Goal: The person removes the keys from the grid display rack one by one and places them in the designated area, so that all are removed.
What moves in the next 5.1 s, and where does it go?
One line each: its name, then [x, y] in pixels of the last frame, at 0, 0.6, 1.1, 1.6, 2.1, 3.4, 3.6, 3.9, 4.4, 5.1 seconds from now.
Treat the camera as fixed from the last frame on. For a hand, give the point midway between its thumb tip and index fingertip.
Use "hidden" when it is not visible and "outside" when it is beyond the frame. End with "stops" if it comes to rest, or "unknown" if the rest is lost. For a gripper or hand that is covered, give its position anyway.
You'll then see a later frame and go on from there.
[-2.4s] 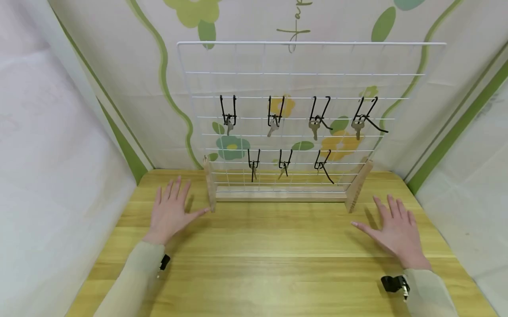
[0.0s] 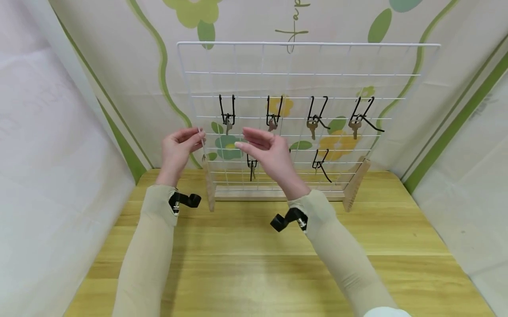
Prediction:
silver key with ring: [229, 126] [228, 126] [223, 127] [226, 129] [222, 134] [233, 218] [233, 232] [232, 240] stops
right hand: [240, 137] [227, 122] [221, 120] [222, 119] [220, 124] [233, 214] [232, 226] [230, 233] stops

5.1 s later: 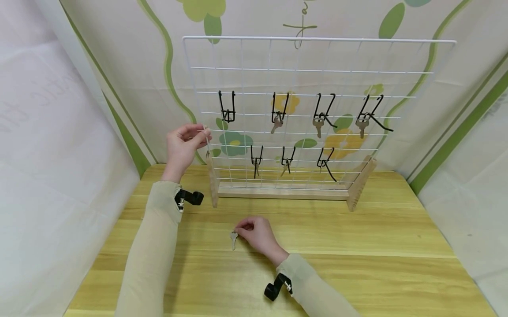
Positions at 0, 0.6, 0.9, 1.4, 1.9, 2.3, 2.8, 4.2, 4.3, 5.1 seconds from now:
silver key with ring: [277, 125] [277, 125] [277, 125] [277, 125] [277, 125] [277, 125] [276, 124] [281, 134] [281, 135] [277, 162]
right hand: [234, 231] [239, 228] [246, 217] [261, 203] [280, 173] [282, 141] [279, 120] [283, 122] [283, 123] [281, 155]

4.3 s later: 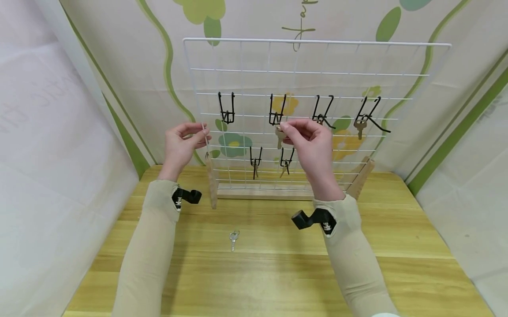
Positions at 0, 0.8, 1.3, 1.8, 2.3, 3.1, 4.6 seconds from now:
silver key with ring: [280, 136] [276, 163] [267, 202] [258, 231] [253, 240] stops
right hand: [282, 124] [280, 155] [268, 195] [258, 224] [254, 233] [253, 235] [323, 158]

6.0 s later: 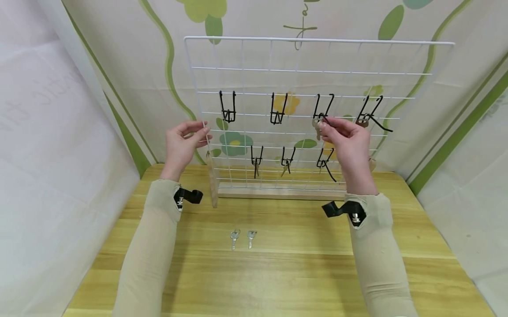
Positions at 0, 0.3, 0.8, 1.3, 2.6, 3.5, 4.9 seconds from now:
silver key with ring: [317, 128] [315, 127] [317, 128] [319, 128] [338, 140] [297, 194] [269, 239]
right hand: [322, 121] [321, 121] [322, 117] [327, 118] [348, 128] [304, 186] [273, 232]

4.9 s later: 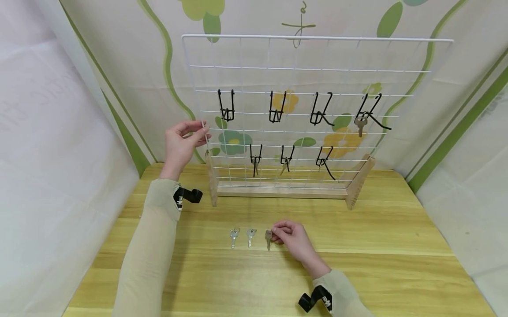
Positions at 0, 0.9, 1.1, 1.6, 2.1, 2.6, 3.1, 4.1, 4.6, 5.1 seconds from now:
right hand: [273, 231] [273, 232] [273, 232] [276, 226] [310, 197] [356, 170] [372, 132] [368, 119] stops

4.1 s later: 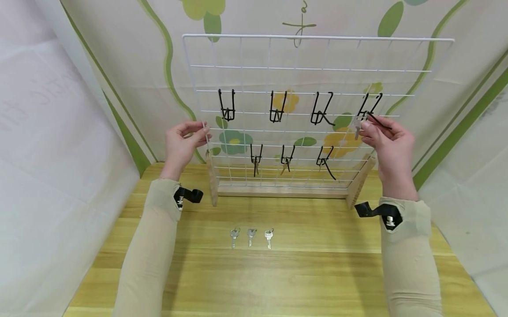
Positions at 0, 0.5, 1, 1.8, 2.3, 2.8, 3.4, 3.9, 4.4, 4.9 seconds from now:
silver key with ring: [359, 127] [360, 126] [358, 128] [366, 130] [378, 136] [392, 142] [357, 167] [337, 183] [319, 200] [296, 227]
right hand: [369, 119] [370, 115] [371, 116] [377, 120] [390, 122] [406, 127] [367, 156] [345, 173] [324, 191] [300, 220]

